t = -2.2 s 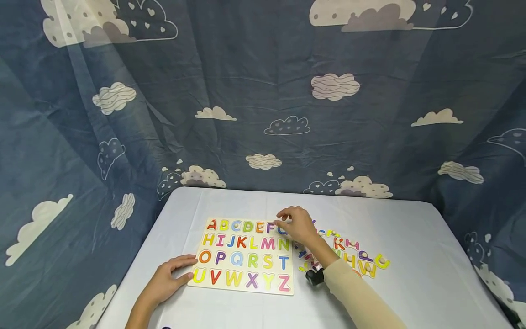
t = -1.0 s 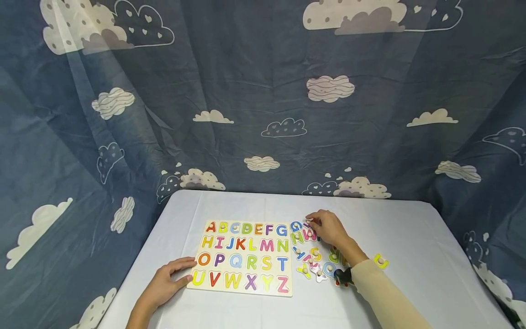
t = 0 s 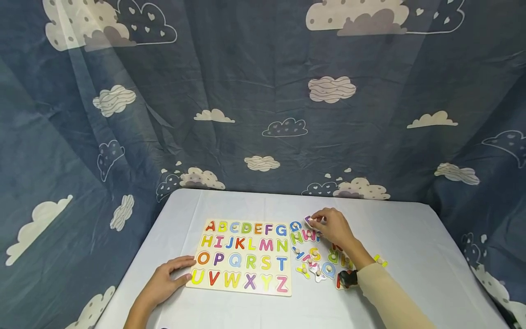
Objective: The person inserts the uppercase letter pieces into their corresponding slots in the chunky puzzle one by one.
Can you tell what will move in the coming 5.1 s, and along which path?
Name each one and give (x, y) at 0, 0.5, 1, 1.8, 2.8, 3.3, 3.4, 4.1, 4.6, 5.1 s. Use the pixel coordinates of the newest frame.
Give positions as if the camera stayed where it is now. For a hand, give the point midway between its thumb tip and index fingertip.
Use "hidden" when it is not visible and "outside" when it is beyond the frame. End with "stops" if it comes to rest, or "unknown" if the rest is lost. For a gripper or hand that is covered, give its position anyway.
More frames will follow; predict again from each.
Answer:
purple letter F piece: (309, 220) (298, 219) (278, 221) (267, 228) stops
blue letter G piece: (295, 227) (295, 227) (295, 227) (295, 227) (295, 227) (295, 227) (295, 227) (295, 226) (297, 224) (304, 219)
right hand: (317, 220) (304, 219) (286, 220) (276, 226) (277, 225) (296, 219) (300, 220) (303, 223) (304, 221) (311, 218)

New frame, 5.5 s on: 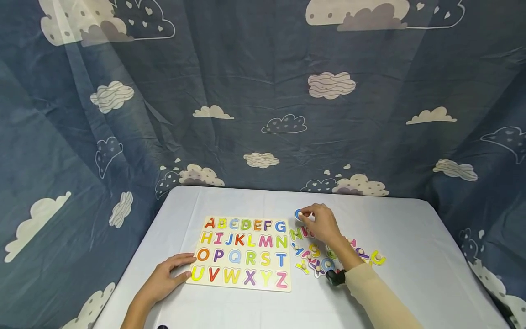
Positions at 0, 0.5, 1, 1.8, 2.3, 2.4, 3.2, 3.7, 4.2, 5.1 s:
blue letter G piece: (299, 215) (288, 218) (280, 225) stops
right hand: (306, 214) (294, 217) (287, 223) (285, 223) (286, 224) (286, 224) (316, 220) (335, 224) (353, 243) (353, 254)

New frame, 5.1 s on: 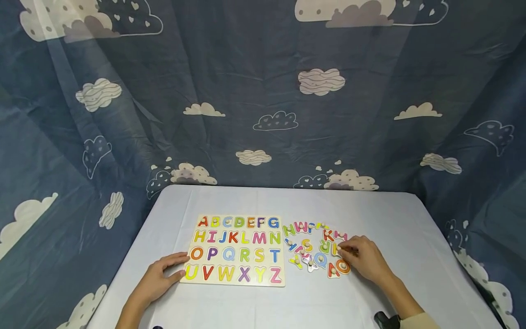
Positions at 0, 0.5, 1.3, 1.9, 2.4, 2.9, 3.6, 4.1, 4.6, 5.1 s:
yellow letter H piece: (336, 249) (328, 239) (256, 231) (222, 231) (201, 236) stops
right hand: (345, 248) (337, 240) (265, 231) (229, 231) (213, 234) (208, 233) (226, 225) (265, 221) (311, 224) (351, 229)

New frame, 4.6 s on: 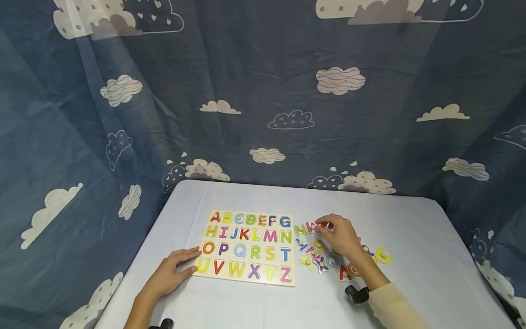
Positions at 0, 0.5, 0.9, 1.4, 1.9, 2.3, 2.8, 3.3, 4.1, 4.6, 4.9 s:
pink letter I piece: (359, 240) (359, 240) (359, 240) (353, 236) (340, 230) (307, 224) (262, 225) (235, 229) (223, 232) stops
right hand: (322, 225) (363, 232) (364, 238) (361, 236) (347, 228) (313, 222) (268, 223) (242, 227) (230, 230) (236, 229) (254, 228)

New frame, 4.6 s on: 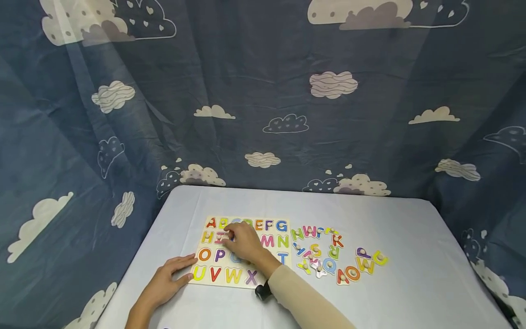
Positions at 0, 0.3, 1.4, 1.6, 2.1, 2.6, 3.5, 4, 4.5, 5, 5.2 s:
blue letter J piece: (320, 231) (320, 231) (320, 231) (319, 231) (320, 230) (308, 226) (245, 233) (231, 239) stops
right hand: (232, 234) (250, 233) (325, 230) (325, 230) (327, 228) (315, 225) (253, 234) (241, 239) (240, 240) (248, 237) (257, 233)

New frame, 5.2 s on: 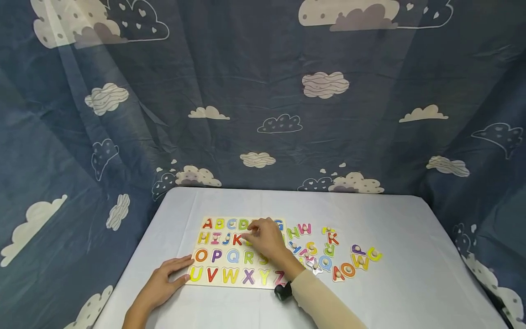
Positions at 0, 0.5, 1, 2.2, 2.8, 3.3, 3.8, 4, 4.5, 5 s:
red letter K piece: (332, 239) (332, 239) (332, 239) (334, 237) (326, 226) (291, 224) (256, 231) (249, 235) (238, 238) (237, 238)
right hand: (253, 232) (284, 225) (326, 225) (341, 235) (331, 225) (295, 223) (263, 229) (255, 231) (245, 236) (243, 236)

